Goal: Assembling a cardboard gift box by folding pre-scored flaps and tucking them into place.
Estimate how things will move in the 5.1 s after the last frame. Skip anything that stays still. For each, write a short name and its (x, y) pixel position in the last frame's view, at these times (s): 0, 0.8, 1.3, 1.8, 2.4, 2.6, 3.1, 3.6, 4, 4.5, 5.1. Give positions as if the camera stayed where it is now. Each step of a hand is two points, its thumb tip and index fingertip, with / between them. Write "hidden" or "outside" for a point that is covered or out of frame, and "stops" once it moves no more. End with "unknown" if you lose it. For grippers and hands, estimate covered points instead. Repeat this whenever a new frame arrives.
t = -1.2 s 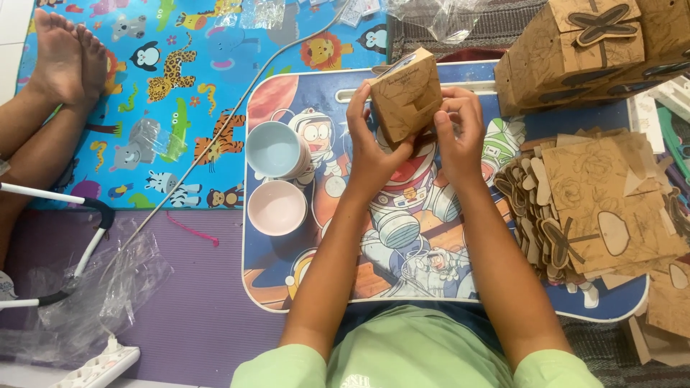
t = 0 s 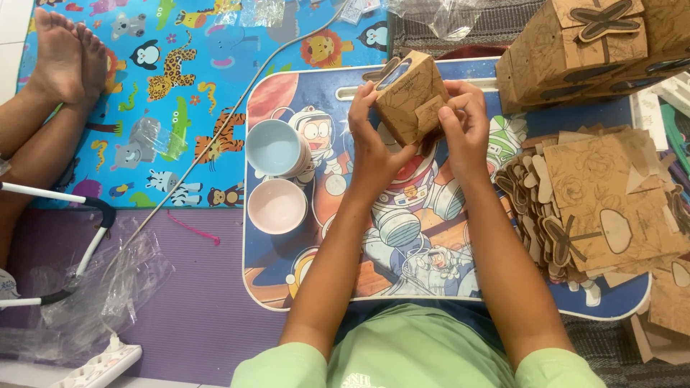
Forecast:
left hand: (417, 138)/(376, 92) (417, 138)/(379, 93) (419, 137)/(383, 93) (420, 137)/(385, 93) (420, 139)/(386, 95) (423, 137)/(386, 94) (425, 138)/(367, 89) (432, 143)/(379, 93) stops
right hand: (443, 108)/(448, 119) (438, 108)/(444, 119) (435, 111)/(441, 119) (433, 109)/(438, 117) (431, 106)/(438, 112) (430, 105)/(444, 98) (436, 113)/(445, 75) (437, 118)/(443, 77) (434, 118)/(437, 83) (425, 115)/(436, 87) (438, 108)/(439, 89)

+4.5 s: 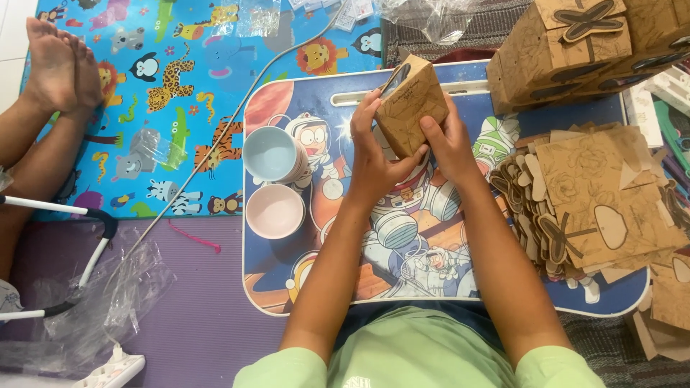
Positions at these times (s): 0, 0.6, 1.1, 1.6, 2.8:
brown cardboard gift box: (411, 105) (411, 105) (410, 104) (407, 79) (403, 111)
left hand: (427, 146)/(379, 101) (426, 145)/(379, 101) (425, 143)/(375, 95) (393, 127)/(385, 97) (391, 136)/(366, 91)
right hand: (418, 118)/(428, 90) (431, 111)/(431, 92) (427, 114)/(424, 93) (438, 110)/(435, 80) (449, 122)/(440, 86)

